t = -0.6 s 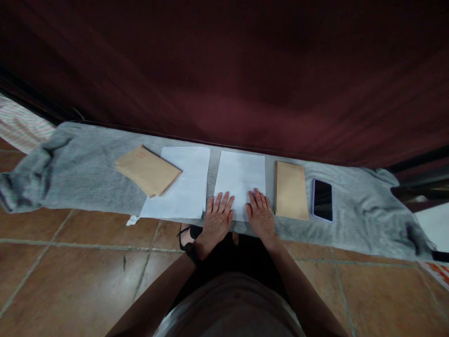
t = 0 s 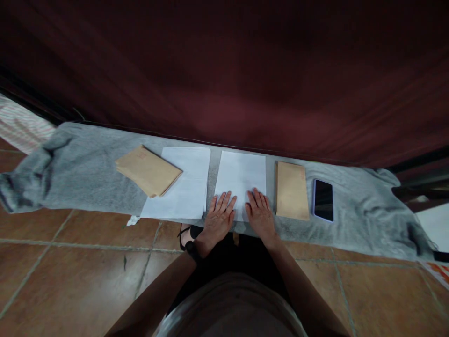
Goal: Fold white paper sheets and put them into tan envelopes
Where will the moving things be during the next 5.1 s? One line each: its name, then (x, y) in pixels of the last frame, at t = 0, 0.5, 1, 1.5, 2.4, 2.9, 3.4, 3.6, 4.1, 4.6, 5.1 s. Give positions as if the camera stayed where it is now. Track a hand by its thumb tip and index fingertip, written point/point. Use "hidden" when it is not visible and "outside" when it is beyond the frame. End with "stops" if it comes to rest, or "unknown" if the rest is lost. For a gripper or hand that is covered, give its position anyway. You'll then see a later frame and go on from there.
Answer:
left hand: (233, 212)/(236, 198) (232, 212)/(234, 197) (244, 203)/(244, 188) (240, 203)/(240, 187) (241, 204)/(240, 188) (238, 204)/(235, 187) (236, 203)/(234, 187) (236, 203)/(234, 187) (236, 202)/(234, 187) (244, 191)/(241, 178) (235, 186)/(229, 173)
right hand: (247, 205)/(248, 192) (245, 206)/(249, 193) (247, 207)/(250, 193) (246, 207)/(250, 193) (247, 204)/(250, 191) (247, 205)/(250, 191) (248, 193)/(251, 182) (246, 193)/(249, 181) unknown

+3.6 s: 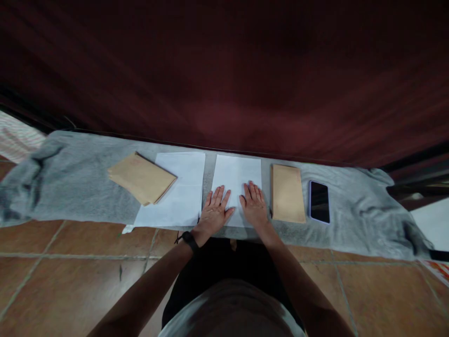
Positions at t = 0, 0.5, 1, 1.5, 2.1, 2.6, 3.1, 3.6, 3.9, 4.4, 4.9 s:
left hand: (233, 209)/(230, 192) (232, 208)/(230, 192) (240, 196)/(237, 182) (231, 191)/(225, 178) (244, 187)/(239, 174) (237, 185)/(234, 172) (231, 184)/(228, 171) (235, 182)/(234, 171) (236, 179)/(236, 168) (236, 176)/(235, 165) (237, 172)/(236, 162)

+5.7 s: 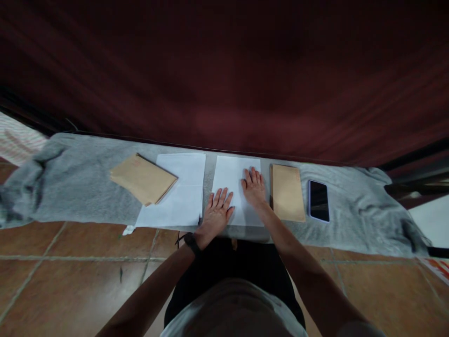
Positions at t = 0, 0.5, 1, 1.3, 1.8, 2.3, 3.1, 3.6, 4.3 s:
white paper sheet: (236, 189) (236, 189) (236, 189) (236, 189) (236, 197) (235, 209) (235, 211) (236, 207) (236, 201)
left hand: (232, 209)/(233, 195) (232, 224)/(238, 211) (226, 230)/(238, 217) (220, 229)/(235, 215) (212, 237)/(225, 223) (202, 241)/(218, 231) (199, 236)/(215, 228) (211, 224)/(211, 224) (210, 211)/(209, 214)
right hand: (244, 182)/(246, 171) (246, 228)/(245, 212) (247, 229)/(246, 214) (247, 229)/(246, 214) (257, 237)/(246, 227) (271, 245)/(254, 233) (265, 237)/(255, 230) (263, 229)/(258, 225) (260, 213)/(263, 205)

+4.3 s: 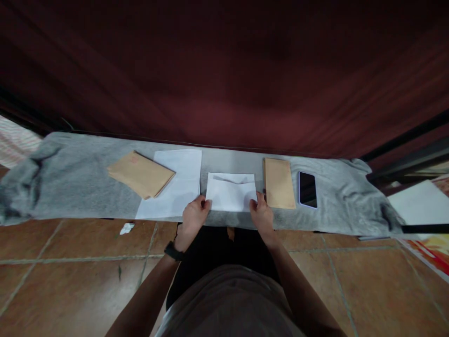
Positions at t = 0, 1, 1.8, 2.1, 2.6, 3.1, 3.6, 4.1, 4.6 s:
left hand: (207, 201)/(206, 205) (208, 193)/(205, 193) (240, 198)/(237, 185) (230, 197)/(225, 184) (225, 197)/(219, 184) (226, 197)/(219, 184) (226, 197)/(219, 184) (243, 208)/(241, 193) (229, 210)/(221, 195)
right hand: (253, 202)/(256, 195) (251, 190)/(255, 183) (236, 200)/(236, 186) (235, 198)/(237, 185) (237, 192)/(241, 180) (233, 185)/(237, 175) (233, 201)/(235, 189) (240, 211)/(241, 196) (238, 210)/(246, 196)

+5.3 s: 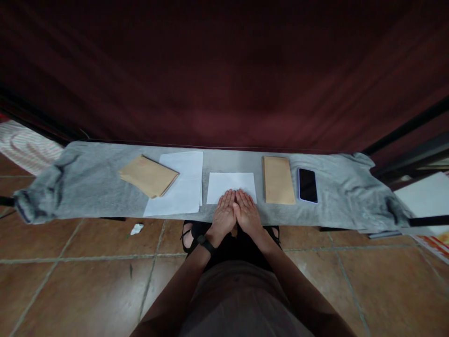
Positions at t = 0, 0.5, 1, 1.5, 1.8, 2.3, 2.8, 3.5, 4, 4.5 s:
left hand: (233, 208)/(234, 194) (222, 204)/(218, 191) (228, 197)/(227, 184) (231, 191)/(229, 179) (230, 187)/(229, 176) (222, 183)/(215, 175) (231, 188)/(231, 178) (221, 184)/(215, 174) (217, 194)/(211, 185) (222, 191)/(217, 189)
right hand: (236, 207)/(236, 195) (240, 207)/(247, 194) (234, 197)/(237, 185) (235, 189)/(239, 179) (233, 186)/(236, 176) (241, 184)/(249, 175) (235, 186)/(236, 177) (241, 182)/(248, 173) (234, 203)/(239, 190) (232, 207)/(238, 192)

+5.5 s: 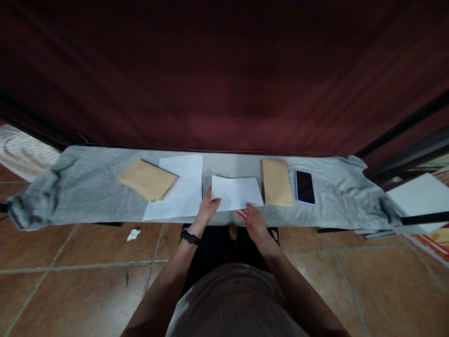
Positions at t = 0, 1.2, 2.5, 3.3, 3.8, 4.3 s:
left hand: (220, 199)/(216, 184) (236, 215)/(233, 201) (231, 201)/(231, 188) (230, 194)/(228, 183) (228, 192)/(225, 182) (225, 189)/(219, 180)
right hand: (246, 204)/(245, 206) (238, 215)/(236, 201) (234, 200)/(235, 189) (235, 191)/(237, 182) (234, 190)/(238, 180) (240, 189)/(250, 180)

